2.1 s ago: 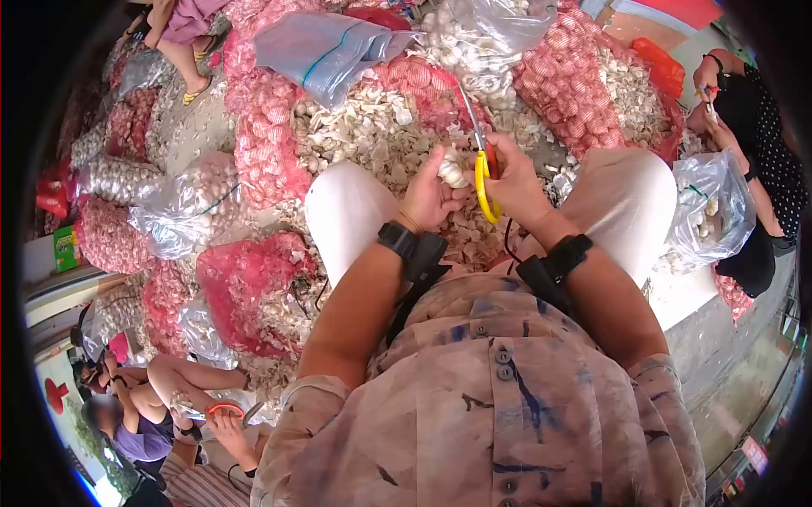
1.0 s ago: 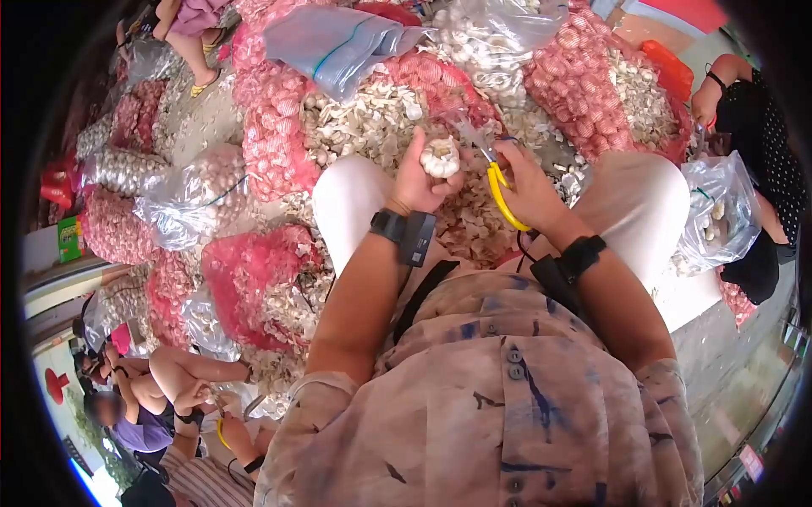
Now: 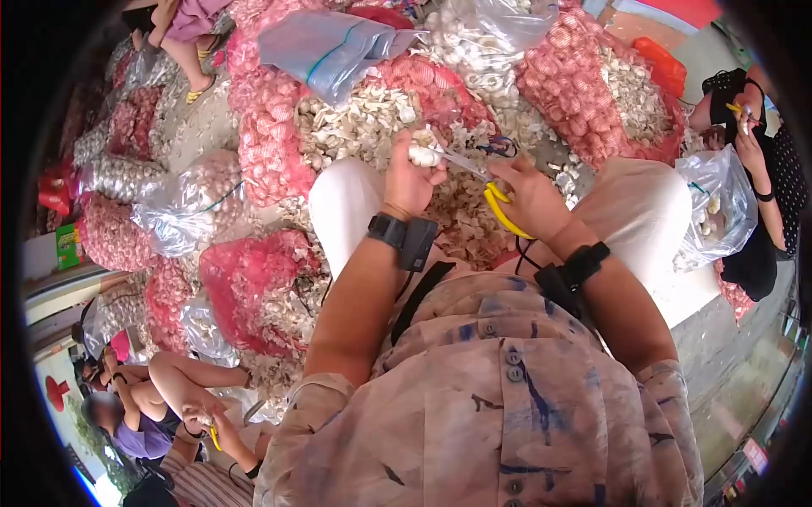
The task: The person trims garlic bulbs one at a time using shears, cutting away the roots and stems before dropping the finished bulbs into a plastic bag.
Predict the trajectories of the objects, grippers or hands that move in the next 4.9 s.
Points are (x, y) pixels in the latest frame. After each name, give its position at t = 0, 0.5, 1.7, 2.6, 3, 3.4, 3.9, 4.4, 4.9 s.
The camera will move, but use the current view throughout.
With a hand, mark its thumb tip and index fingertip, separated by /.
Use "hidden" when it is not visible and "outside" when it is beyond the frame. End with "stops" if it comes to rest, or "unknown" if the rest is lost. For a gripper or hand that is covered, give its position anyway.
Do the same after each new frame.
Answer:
yellow and red handled shears: (490, 181) (491, 183) (501, 166) (500, 172) (492, 189) stops
white garlic bulb: (425, 151) (430, 147) (434, 156) (440, 157) (428, 152) (427, 153) (433, 156) (431, 153) (441, 159)
left hand: (403, 132)/(425, 131) (406, 130)/(428, 132) (407, 131)/(439, 139) (410, 131)/(448, 140) (401, 128)/(434, 127) (397, 127)/(432, 127) (403, 130)/(442, 131) (389, 133)/(436, 131) (400, 135)/(446, 136)
right hand: (490, 196)/(489, 169) (492, 195)/(492, 176) (498, 184)/(499, 160) (500, 182)/(499, 165) (486, 210)/(489, 196) (488, 200)/(481, 207) (485, 197)/(472, 207) (488, 196)/(477, 200) (481, 200)/(474, 205)

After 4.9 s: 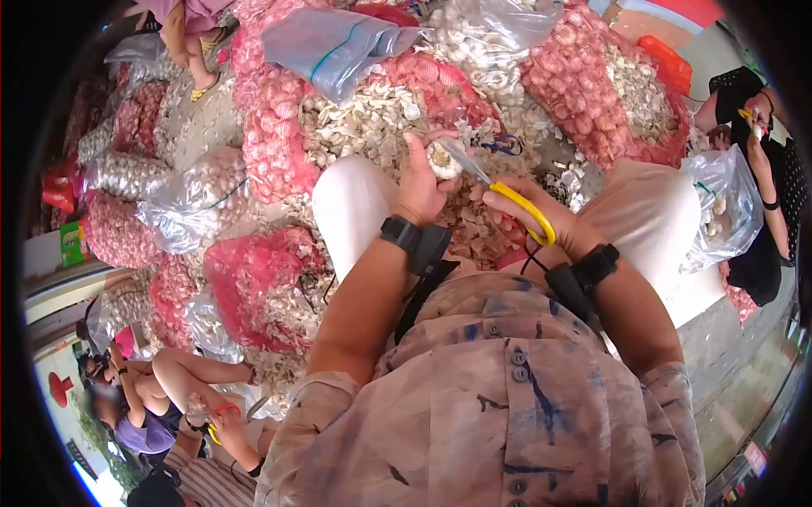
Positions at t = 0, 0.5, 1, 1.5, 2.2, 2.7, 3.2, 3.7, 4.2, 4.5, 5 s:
yellow and red handled shears: (494, 186) (502, 173) (498, 182) (501, 175) (505, 174) (504, 178) (501, 180) (504, 172) (508, 154) (497, 154) (503, 146)
white garlic bulb: (445, 157) (442, 150) (446, 155) (452, 141) (455, 139) (452, 141) (446, 141) (458, 145) (464, 157) (475, 169) (477, 172)
left hand: (403, 133)/(450, 134) (412, 130)/(445, 129) (416, 134)/(446, 134) (469, 159)/(454, 122) (467, 158)/(452, 119) (465, 161)/(446, 123) (468, 163)/(444, 124) (474, 167)/(451, 131) (485, 171)/(472, 139) (492, 187)/(485, 151) (496, 192)/(485, 146)
right hand: (485, 198)/(478, 203) (493, 189)/(499, 173) (492, 197)/(498, 177) (499, 194)/(506, 162) (509, 190)/(511, 161) (506, 193)/(507, 165) (504, 195)/(503, 166) (506, 191)/(506, 169) (491, 180)/(498, 158) (485, 174)/(490, 150) (492, 163)/(500, 139)

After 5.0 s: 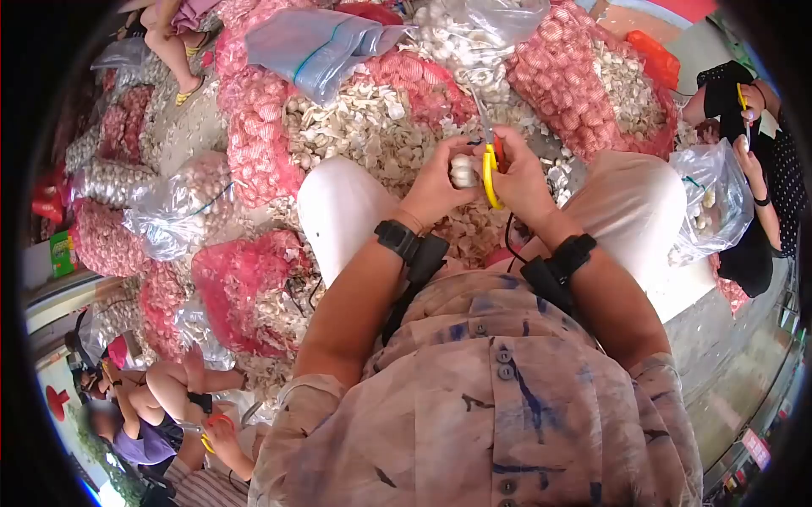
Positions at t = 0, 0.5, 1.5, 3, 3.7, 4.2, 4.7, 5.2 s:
yellow and red handled shears: (488, 144) (503, 139) (509, 142) (595, 68) (512, 55) (507, 63) (509, 100) (501, 144)
white garlic bulb: (463, 171) (455, 160) (424, 150) hidden hidden hidden hidden hidden
left hand: (483, 191)/(470, 144) (477, 179)/(467, 138) (403, 127)/(431, 140) (435, 113)/(441, 128) (422, 232)/(415, 226) (451, 211)/(439, 201) (459, 135)/(457, 115) (439, 124)/(449, 106)
right hand: (478, 162)/(486, 137) (482, 161)/(491, 139) (488, 156)/(486, 141) (587, 58)/(569, 62) (498, 54)/(490, 62) (493, 63)/(485, 69) (494, 114)/(496, 97) (502, 153)/(501, 127)

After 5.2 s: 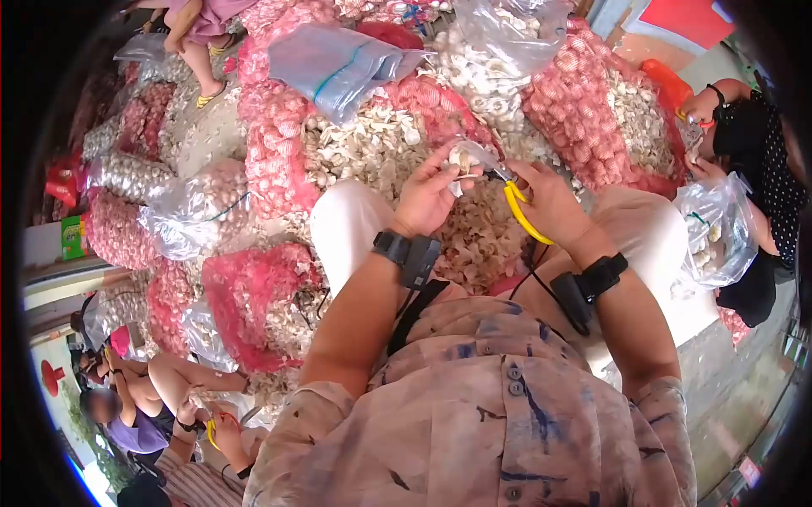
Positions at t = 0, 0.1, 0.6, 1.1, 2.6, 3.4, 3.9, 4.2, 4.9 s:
yellow and red handled shears: (509, 183) (506, 183) (510, 189) (505, 190) (521, 151) (486, 151) (478, 138) (488, 123) (464, 153)
white garlic bulb: (463, 160) (464, 158) (457, 165) (463, 165) (474, 172) (462, 167) (450, 169) (443, 168) (448, 173)
left hand: (451, 160)/(462, 142) (443, 159)/(463, 146) (437, 157)/(460, 152) (446, 162)/(466, 153) (463, 162)/(467, 154) (457, 164)/(465, 153) (456, 171)/(453, 155) (429, 160)/(452, 157) (452, 179)/(450, 161)
right hand: (510, 192)/(510, 165) (505, 198)/(505, 175) (513, 204)/(512, 174) (509, 207)/(507, 186) (504, 175)/(511, 148) (473, 169)/(479, 147) (463, 167)/(463, 144) (472, 147)/(475, 126) (454, 169)/(465, 146)

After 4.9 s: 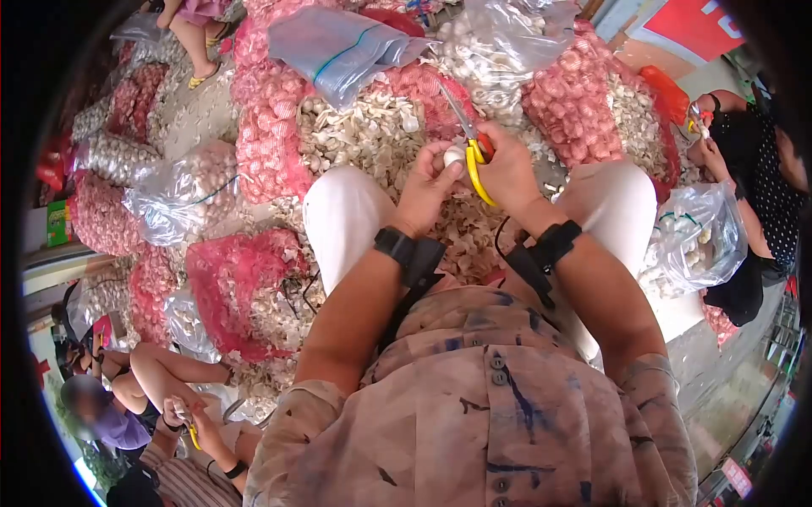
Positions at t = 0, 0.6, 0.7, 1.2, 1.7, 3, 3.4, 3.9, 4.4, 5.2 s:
yellow and red handled shears: (472, 139) (482, 142) (484, 143) (481, 145) (494, 137) (477, 156) (473, 163) (479, 154) (494, 141) (484, 147)
white garlic bulb: (454, 158) (461, 164) (464, 165) (468, 176) (463, 162) (457, 169) (457, 178) (458, 171) (457, 160) (465, 165)
left hand: (458, 165)/(456, 147) (461, 167)/(464, 151) (465, 170)/(465, 153) (480, 193)/(481, 165) (468, 171)/(468, 145) (467, 179)/(468, 162) (466, 186)/(465, 166) (469, 179)/(470, 161) (460, 169)/(458, 141) (464, 176)/(470, 154)
right hand: (461, 155)/(473, 133) (470, 159)/(478, 136) (476, 160)/(487, 139) (469, 166)/(482, 143) (482, 158)/(489, 140) (471, 171)/(480, 150) (469, 175)/(483, 163) (475, 165)/(484, 152) (478, 160)/(485, 142) (470, 166)/(477, 149)

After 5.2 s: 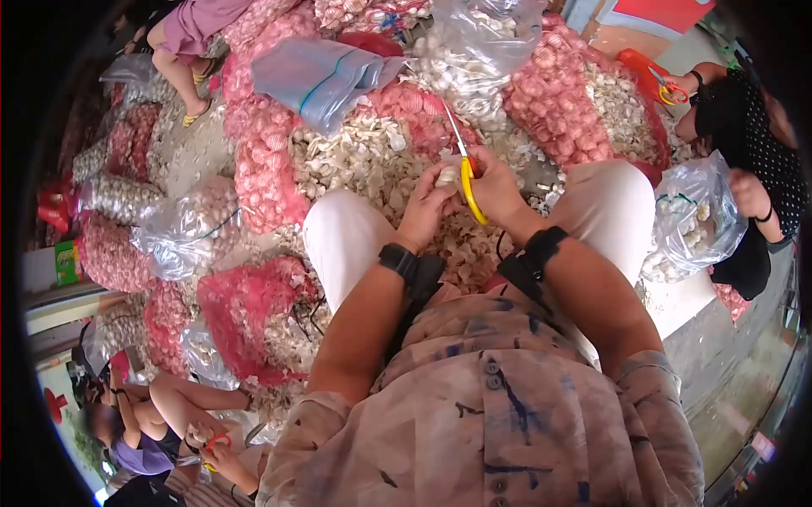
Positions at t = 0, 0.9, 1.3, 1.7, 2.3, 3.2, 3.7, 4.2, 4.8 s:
yellow and red handled shears: (464, 157) (460, 160) (481, 149) (476, 150) (470, 151) (477, 149) (478, 143) (471, 151) (490, 141)
left hand: (448, 188)/(452, 166) (452, 188)/(455, 166) (432, 179)/(441, 158) (434, 175)/(449, 166) (435, 175)/(455, 172) (452, 185)/(451, 164) (429, 174)/(439, 154) (446, 179)/(448, 159) (429, 166)/(444, 159)
right hand: (452, 178)/(458, 160) (456, 175)/(462, 158) (474, 162)/(479, 148) (462, 167)/(465, 153) (457, 173)/(462, 156) (459, 171)/(466, 155) (458, 166)/(467, 146) (456, 175)/(465, 155) (467, 164)/(471, 148)

